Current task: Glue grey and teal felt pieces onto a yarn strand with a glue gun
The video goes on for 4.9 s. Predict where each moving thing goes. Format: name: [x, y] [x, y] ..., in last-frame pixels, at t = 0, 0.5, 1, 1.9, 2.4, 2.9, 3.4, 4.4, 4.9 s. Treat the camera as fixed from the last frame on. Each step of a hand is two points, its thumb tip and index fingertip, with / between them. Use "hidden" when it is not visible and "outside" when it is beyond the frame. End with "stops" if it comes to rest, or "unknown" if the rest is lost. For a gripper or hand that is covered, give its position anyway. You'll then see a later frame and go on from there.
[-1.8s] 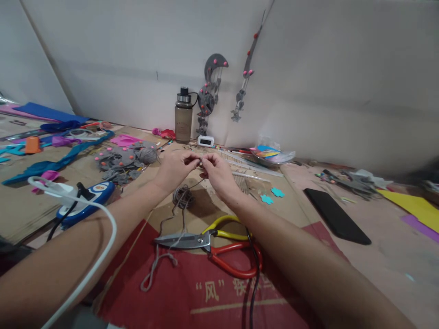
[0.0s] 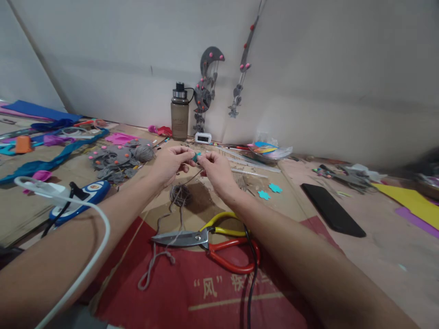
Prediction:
right hand: [198, 156]/[200, 161] [201, 157]/[202, 158] [196, 155]/[199, 163] [200, 155]/[209, 150] [199, 154]/[199, 159] [199, 154]/[202, 161] [200, 153]/[202, 155] [199, 159]/[200, 162] [203, 158]/[204, 163]

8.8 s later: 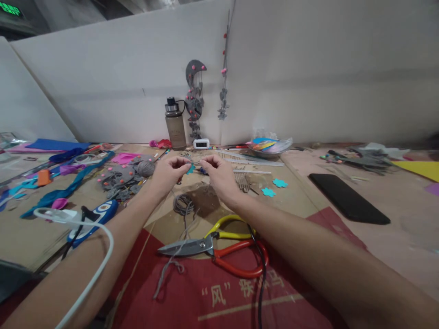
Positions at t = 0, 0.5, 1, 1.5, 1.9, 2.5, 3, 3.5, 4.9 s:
blue hot glue gun: [204, 170] [204, 170] hidden hidden hidden hidden hidden [216, 173] [206, 152]
small teal felt piece: [191, 169] [195, 171] [198, 172] [202, 174] [202, 172] [199, 175] [189, 177] [184, 163] [181, 162]
left hand: [193, 165]/[191, 164] [196, 170]/[195, 170] [197, 173]/[197, 174] [201, 172]/[200, 176] [201, 170]/[200, 174] [199, 171]/[199, 174] [192, 170]/[188, 172] [184, 160]/[180, 162] [180, 159]/[180, 161]
right hand: [201, 160]/[201, 164] [202, 158]/[201, 163] [201, 159]/[201, 163] [203, 157]/[203, 163] [202, 157]/[202, 164] [202, 157]/[203, 163] [201, 167]/[203, 171] [216, 181]/[227, 181] [204, 165]/[204, 158]

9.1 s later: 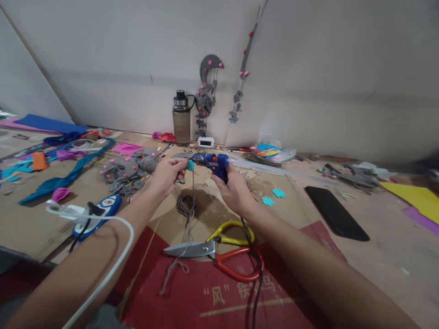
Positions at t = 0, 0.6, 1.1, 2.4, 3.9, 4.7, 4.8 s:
blue hot glue gun: [216, 161] [217, 161] [216, 161] [225, 175] hidden hidden hidden
small teal felt piece: [191, 164] [190, 164] [191, 165] [196, 169] [203, 173] [199, 174] [198, 173]
left hand: [190, 162]/[189, 165] [189, 161]/[187, 163] [191, 162]/[189, 163] [196, 166]/[195, 164] [205, 170]/[205, 172] [200, 169]/[200, 172] [198, 168]/[198, 171]
right hand: [213, 175]/[213, 163] [215, 175]/[214, 164] [214, 175]/[214, 164] [227, 176]/[234, 180] [205, 158]/[206, 168] [202, 161]/[206, 168] [201, 165]/[203, 161]

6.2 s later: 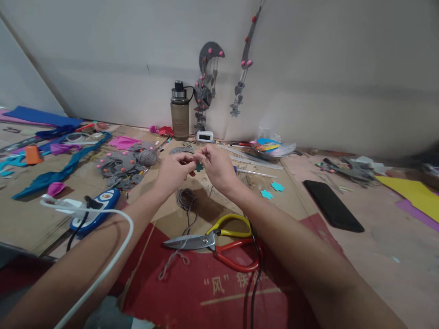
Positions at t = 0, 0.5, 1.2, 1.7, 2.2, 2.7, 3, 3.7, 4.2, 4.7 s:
left hand: [197, 164]/[198, 166] [194, 157]/[194, 161] [196, 156]/[195, 158] [200, 156]/[200, 158] [197, 153]/[195, 157] [197, 153]/[197, 158] [201, 156]/[202, 157] [199, 156]/[198, 158] [202, 156]/[201, 156] [202, 157]/[202, 157]
right hand: [196, 153]/[198, 158] [198, 158]/[200, 162] [199, 156]/[201, 161] [202, 154]/[203, 159] [200, 155]/[200, 159] [200, 155]/[204, 152] [202, 154]/[202, 156] [199, 157]/[200, 159] [202, 155]/[203, 156] [204, 158]/[204, 157]

